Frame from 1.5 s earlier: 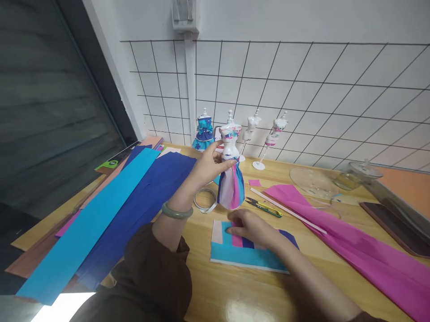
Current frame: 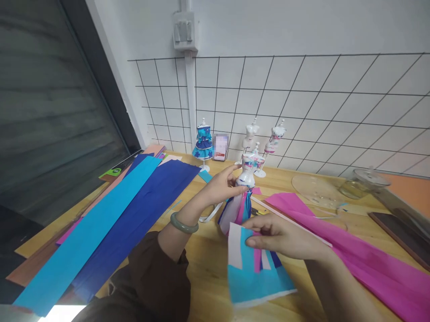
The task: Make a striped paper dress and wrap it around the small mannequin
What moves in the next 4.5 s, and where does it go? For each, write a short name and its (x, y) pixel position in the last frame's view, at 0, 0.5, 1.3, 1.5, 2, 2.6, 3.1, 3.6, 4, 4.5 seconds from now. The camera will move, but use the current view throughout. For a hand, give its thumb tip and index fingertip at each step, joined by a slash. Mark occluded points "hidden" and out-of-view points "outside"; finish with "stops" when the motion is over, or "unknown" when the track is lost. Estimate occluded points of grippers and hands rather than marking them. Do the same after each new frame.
small white mannequin with striped skirt: (243, 192) (249, 207) (251, 209) (249, 208) (252, 207) (251, 214) (252, 217) (254, 218) stops
striped paper sheet with turquoise border: (257, 265) (300, 236) (294, 229) (292, 228) (286, 237) (287, 234) (287, 235) (291, 237) (292, 239) (297, 243)
left hand: (249, 190)/(245, 166) (254, 204)/(257, 183) (260, 210)/(263, 191) (257, 210)/(260, 190) (264, 205)/(258, 165) (268, 196)/(269, 175) (275, 193)/(274, 190) (277, 198)/(277, 192) (277, 197)/(276, 194) (280, 203)/(279, 194)
right hand: (247, 244)/(243, 248) (286, 198)/(286, 204) (283, 197)/(279, 196) (282, 198)/(278, 198) (276, 203)/(270, 204) (281, 201)/(278, 204) (281, 203)/(279, 208) (283, 204)/(279, 209) (284, 206)/(281, 211) (287, 207)/(283, 211)

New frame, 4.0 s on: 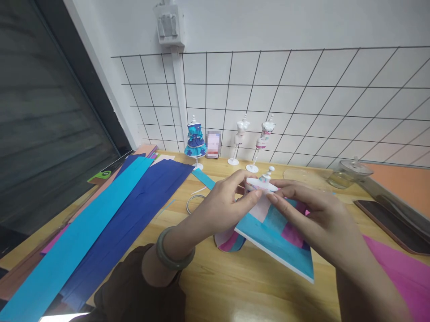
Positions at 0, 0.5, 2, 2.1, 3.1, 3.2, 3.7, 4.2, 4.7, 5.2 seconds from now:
small white mannequin with striped skirt: (243, 213) (243, 214) (261, 188) (261, 188) (257, 190) (256, 190) (256, 190) (256, 191) (255, 189) (249, 187)
striped paper sheet with turquoise border: (277, 231) (282, 234) (281, 239) (281, 239) (274, 238) (272, 235) (270, 233) stops
left hand: (265, 191)/(265, 187) (268, 196)/(267, 187) (267, 197)/(270, 186) (266, 197)/(269, 186) (261, 193)/(266, 186) (260, 193)/(265, 186) (262, 195)/(265, 186) (262, 198)/(265, 189) (263, 192)/(262, 190) (257, 187)/(256, 184)

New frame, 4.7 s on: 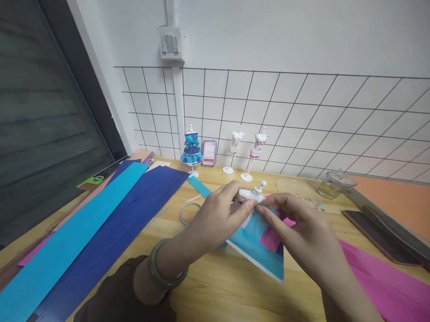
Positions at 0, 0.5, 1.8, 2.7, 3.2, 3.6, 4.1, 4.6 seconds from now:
small white mannequin with striped skirt: (247, 198) (242, 196) (244, 199) (244, 200) (243, 201) (244, 203) (238, 204) (240, 205)
striped paper sheet with turquoise border: (261, 239) (261, 239) (265, 239) (263, 237) (266, 236) (268, 234) (261, 223) (264, 219)
left hand: (254, 201)/(254, 199) (249, 196)/(248, 193) (256, 206)/(254, 195) (253, 208)/(252, 195) (258, 213)/(252, 195) (256, 216)/(257, 192) (248, 207)/(241, 170) (245, 201)/(239, 207)
right hand: (259, 206)/(260, 208) (262, 209)/(262, 210) (261, 210)/(262, 209) (262, 207)/(262, 209) (259, 203)/(263, 197) (261, 202)/(254, 196) (262, 196)/(256, 190) (267, 190)/(263, 189)

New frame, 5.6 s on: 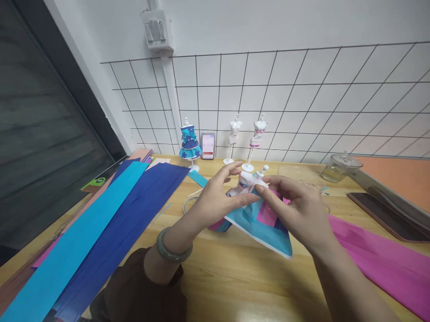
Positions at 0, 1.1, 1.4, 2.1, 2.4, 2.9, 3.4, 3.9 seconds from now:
small white mannequin with striped skirt: (236, 197) (228, 202) (228, 202) (232, 203) stops
striped paper sheet with turquoise border: (263, 219) (258, 217) (259, 221) (261, 226) (260, 226) (258, 228) stops
left hand: (259, 197)/(246, 165) (249, 187)/(242, 173) (249, 188)/(242, 172) (252, 194)/(246, 171) (252, 193)/(247, 174) (252, 192)/(242, 177) (246, 191)/(237, 163) (247, 196)/(241, 174)
right hand: (259, 188)/(257, 185) (260, 189)/(258, 184) (260, 194)/(255, 196) (257, 191)/(254, 202) (257, 191)/(255, 202) (255, 195)/(251, 200) (257, 199)/(249, 198) (257, 199)/(253, 200)

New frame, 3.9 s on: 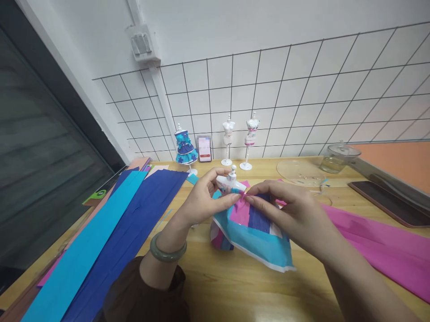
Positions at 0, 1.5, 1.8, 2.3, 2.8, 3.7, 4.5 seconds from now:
small white mannequin with striped skirt: (226, 207) (224, 208) (226, 211) (235, 205) (238, 207) (243, 208) (238, 207)
striped paper sheet with turquoise border: (252, 229) (248, 228) (248, 228) (261, 209) (262, 205) (268, 202) (260, 207)
left hand: (240, 196)/(233, 174) (246, 204)/(238, 167) (248, 206)/(239, 163) (240, 194)/(225, 166) (241, 197)/(237, 175) (241, 199)/(241, 206) (224, 184)/(228, 176)
right hand: (250, 199)/(246, 200) (250, 201)/(241, 189) (248, 202)/(242, 189) (259, 183)/(254, 182) (260, 178)/(258, 179) (265, 174)/(263, 178) (260, 178)/(259, 182)

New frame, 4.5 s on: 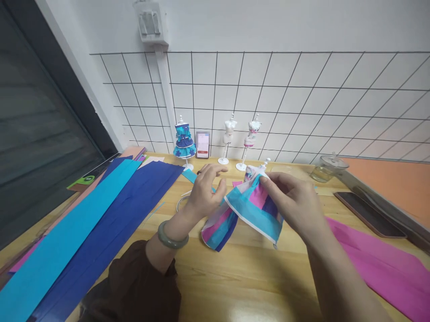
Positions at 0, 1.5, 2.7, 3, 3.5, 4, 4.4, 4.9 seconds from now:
small white mannequin with striped skirt: (234, 206) (228, 211) (227, 213) (225, 214) (222, 211) (224, 211) stops
striped paper sheet with turquoise border: (257, 207) (249, 224) (245, 228) (243, 224) (252, 230) (253, 232) (250, 229) (254, 229)
left hand: (223, 182)/(229, 173) (255, 198)/(246, 185) (256, 207)/(242, 165) (254, 205)/(240, 164) (246, 199)/(236, 160) (246, 202)/(236, 160) (246, 204)/(239, 165) (252, 205)/(247, 175)
right hand: (261, 179)/(257, 183) (250, 206)/(249, 189) (251, 212)/(246, 206) (251, 210)/(255, 182) (256, 208)/(253, 207) (254, 204)/(251, 203) (252, 202)/(253, 203) (251, 201)/(251, 201)

